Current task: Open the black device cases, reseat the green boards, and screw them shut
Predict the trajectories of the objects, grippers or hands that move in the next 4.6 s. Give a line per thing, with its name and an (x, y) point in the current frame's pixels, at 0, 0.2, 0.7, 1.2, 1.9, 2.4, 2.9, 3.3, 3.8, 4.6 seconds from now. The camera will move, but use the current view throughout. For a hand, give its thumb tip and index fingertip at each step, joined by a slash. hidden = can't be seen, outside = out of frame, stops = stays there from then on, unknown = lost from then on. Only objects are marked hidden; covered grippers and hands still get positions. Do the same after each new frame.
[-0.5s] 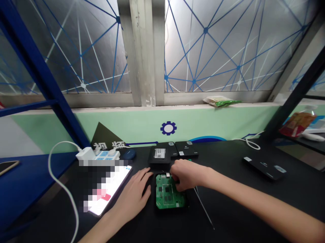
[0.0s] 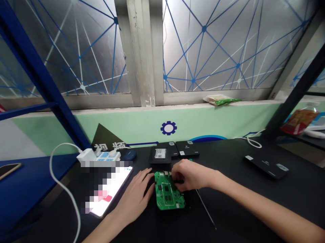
green circuit board: (169, 191) (171, 186) (187, 164) (190, 161) (188, 165) (183, 174) (174, 191) (170, 194) (170, 193) (170, 199)
right hand: (180, 186)/(178, 185) (180, 185)/(178, 181) (183, 169)/(187, 168) (186, 166)/(194, 166) (185, 171)/(190, 170) (182, 178)/(185, 175) (182, 189)/(180, 185) (180, 191)/(178, 188) (181, 189)/(178, 186) (181, 193)/(178, 191)

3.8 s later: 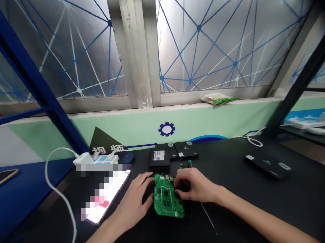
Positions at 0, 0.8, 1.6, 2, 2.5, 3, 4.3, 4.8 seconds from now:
black case cover with white label: (159, 157) (159, 157) (159, 157) (159, 157) (159, 157) (158, 157) (160, 158) (171, 186)
green circuit board: (168, 196) (168, 204) (169, 198) (170, 199) (170, 198) (170, 197) (170, 197) hidden
right hand: (179, 193)/(177, 190) (180, 197)/(177, 194) (182, 193)/(180, 192) (182, 193)/(180, 193) (179, 187)/(175, 185) (164, 171)/(160, 148) (161, 173)/(159, 151) (180, 211)/(170, 177)

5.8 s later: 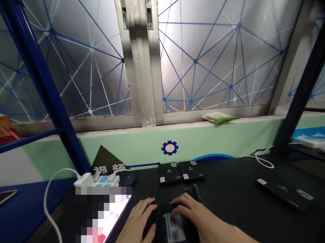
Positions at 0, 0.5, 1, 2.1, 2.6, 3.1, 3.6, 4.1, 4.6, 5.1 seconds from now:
black case cover with white label: (175, 227) (175, 227) (176, 228) (174, 230) (174, 230) (174, 231) (175, 231) (174, 231) (176, 232) (178, 236)
lime green and black screwdriver: (187, 191) (187, 191) (187, 191) (187, 191) (187, 191) (187, 191) (187, 191) (187, 191) (187, 191) (201, 216)
left hand: (151, 223)/(158, 210) (152, 223)/(159, 209) (152, 223)/(160, 206) outside/(159, 205) outside/(160, 204) outside/(160, 204) outside/(161, 205) outside/(162, 205) outside/(162, 205) outside/(163, 204)
right hand: outside/(171, 220) outside/(170, 219) outside/(171, 218) outside/(170, 218) outside/(170, 216) outside/(171, 212) outside/(171, 214) outside/(170, 222) (187, 227)/(179, 207) (193, 204)/(201, 203)

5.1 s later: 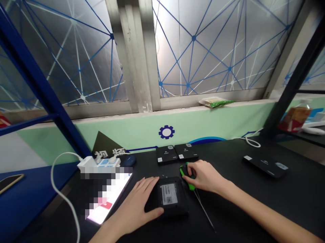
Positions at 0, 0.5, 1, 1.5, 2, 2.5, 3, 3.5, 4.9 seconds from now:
black case cover with white label: (170, 195) (170, 195) (170, 195) (170, 195) (170, 195) (170, 195) (170, 195) (171, 197) (170, 188)
black case base tray: (173, 214) (173, 214) (173, 214) (173, 214) (173, 214) (173, 214) (173, 214) (174, 215) (171, 205)
lime green and black screwdriver: (191, 186) (190, 185) (195, 160) (195, 161) (190, 167) (189, 167) (189, 168) (185, 170) (190, 168)
left hand: (161, 208)/(160, 178) (160, 205)/(160, 178) (160, 203)/(159, 178) (161, 207)/(160, 181) (160, 220)/(160, 181) (161, 219)/(159, 180) (161, 221)/(160, 181) (162, 216)/(159, 179) (157, 200)/(164, 186)
right hand: (186, 177)/(192, 176) (187, 180)/(195, 182) (193, 152)/(195, 160) (195, 152)/(193, 160) (190, 158)/(188, 167) (189, 158)/(187, 167) (189, 159)/(187, 168) (186, 163)/(184, 171) (190, 158)/(188, 166)

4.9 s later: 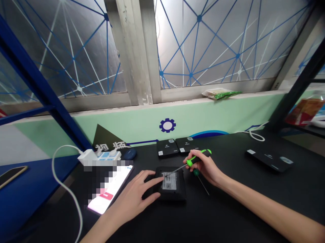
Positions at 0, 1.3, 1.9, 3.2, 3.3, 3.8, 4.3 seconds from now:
lime green and black screwdriver: (191, 162) (188, 164) (189, 162) (189, 160) (189, 160) (191, 163) (198, 155)
right hand: (191, 151)/(189, 159) (188, 154)/(187, 162) (190, 150)/(187, 160) (188, 153)/(189, 159) (189, 154)/(189, 159) (189, 155)/(191, 162) (197, 145)/(200, 153)

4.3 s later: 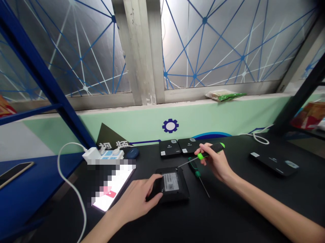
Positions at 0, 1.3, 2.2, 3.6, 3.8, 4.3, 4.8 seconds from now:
black case base tray: (174, 200) (174, 201) (174, 201) (170, 206) (165, 208) (178, 203) (171, 201)
lime green and black screwdriver: (202, 156) (191, 176) (200, 161) (192, 162) (191, 164) (183, 155) (179, 151)
left hand: (160, 194)/(162, 178) (158, 186)/(160, 171) (159, 186)/(160, 171) (161, 187)/(159, 178) (158, 183)/(161, 176) (162, 184)/(164, 173) (163, 173)/(165, 168)
right hand: (200, 145)/(203, 153) (190, 166)/(193, 175) (197, 147)/(198, 157) (190, 155)/(192, 161) (188, 160)/(190, 164) (176, 151)/(184, 157) (173, 155)/(175, 154)

